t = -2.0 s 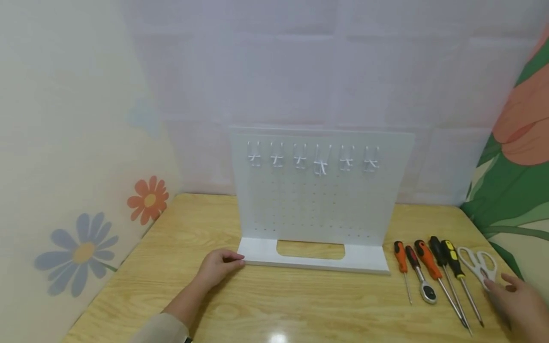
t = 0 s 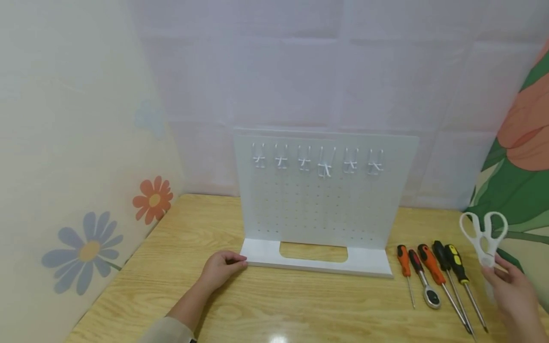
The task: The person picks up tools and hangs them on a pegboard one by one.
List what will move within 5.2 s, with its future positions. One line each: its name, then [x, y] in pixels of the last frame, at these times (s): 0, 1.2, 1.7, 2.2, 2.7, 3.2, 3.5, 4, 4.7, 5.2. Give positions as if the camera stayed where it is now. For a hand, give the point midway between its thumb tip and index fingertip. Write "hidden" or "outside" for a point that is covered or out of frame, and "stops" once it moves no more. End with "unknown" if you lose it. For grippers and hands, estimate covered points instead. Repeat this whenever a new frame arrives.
white-handled scissors: [486, 250] [417, 209] [386, 199] [337, 198] [298, 197] [267, 195] [258, 192] [255, 191] [257, 190] [259, 188]
right hand: [468, 256] [392, 221] [363, 215] [319, 212] [284, 212] [256, 209] [249, 205] stops

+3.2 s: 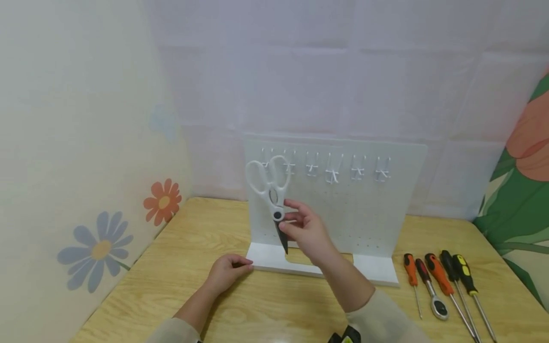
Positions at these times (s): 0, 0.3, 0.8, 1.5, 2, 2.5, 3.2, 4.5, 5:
white-handled scissors: [274, 199] [266, 196] [262, 194] [264, 194] [266, 192] stops
right hand: [264, 212] [256, 209] [252, 206] [253, 206] [255, 208] [260, 208] [279, 212] [364, 232] [404, 244]

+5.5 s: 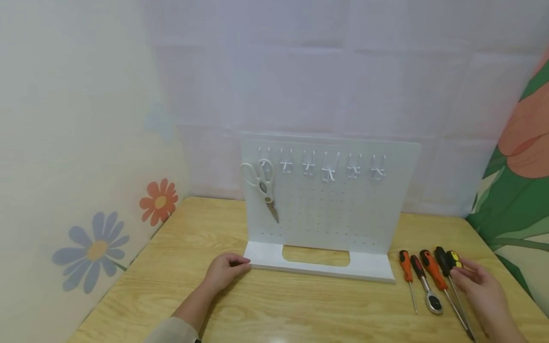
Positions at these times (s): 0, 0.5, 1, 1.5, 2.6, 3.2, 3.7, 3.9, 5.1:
black screwdriver with yellow handle patches: [463, 283] [463, 283] [463, 283] [468, 288] [451, 253] [414, 240] [380, 235] [365, 233] [297, 212]
right hand: [435, 259] [450, 274] [451, 289] [449, 296] [426, 257] [391, 247] [357, 243] [343, 241] [280, 223]

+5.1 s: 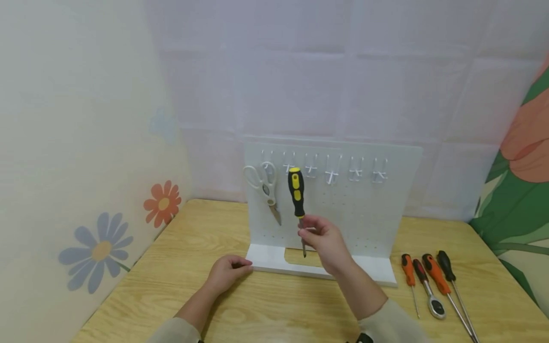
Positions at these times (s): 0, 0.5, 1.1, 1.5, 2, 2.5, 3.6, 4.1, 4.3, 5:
black screwdriver with yellow handle patches: [299, 214] [291, 211] [291, 210] [290, 207] [290, 204] [288, 200] stops
right hand: [282, 225] [274, 221] [273, 220] [273, 216] [273, 213] [278, 213] [326, 221] [360, 233] [375, 236] [426, 262]

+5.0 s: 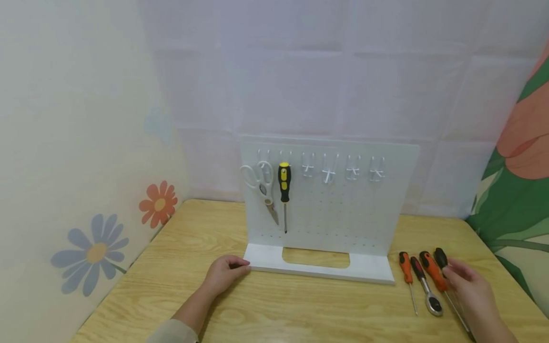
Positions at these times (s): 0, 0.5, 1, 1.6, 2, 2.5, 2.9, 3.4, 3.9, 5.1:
black screwdriver with yellow cap: [447, 272] [447, 272] [456, 290] [460, 286] [454, 271] [431, 254] [406, 250] [383, 244] [354, 235] [312, 218]
right hand: [423, 260] [434, 273] [429, 280] [435, 276] [428, 261] [407, 248] [383, 243] [361, 239] [331, 232] [292, 215]

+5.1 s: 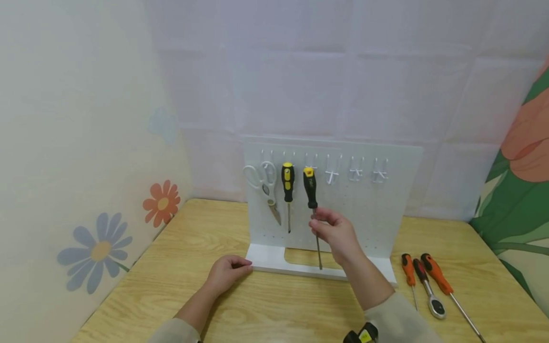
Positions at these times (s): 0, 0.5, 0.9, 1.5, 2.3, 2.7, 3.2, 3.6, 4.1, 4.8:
black screwdriver with yellow cap: [315, 218] [315, 216] [312, 210] [308, 208] stops
right hand: [295, 216] [294, 213] [292, 211] [295, 212] [324, 221] [344, 227] [377, 237] [400, 247] [418, 257] [424, 272]

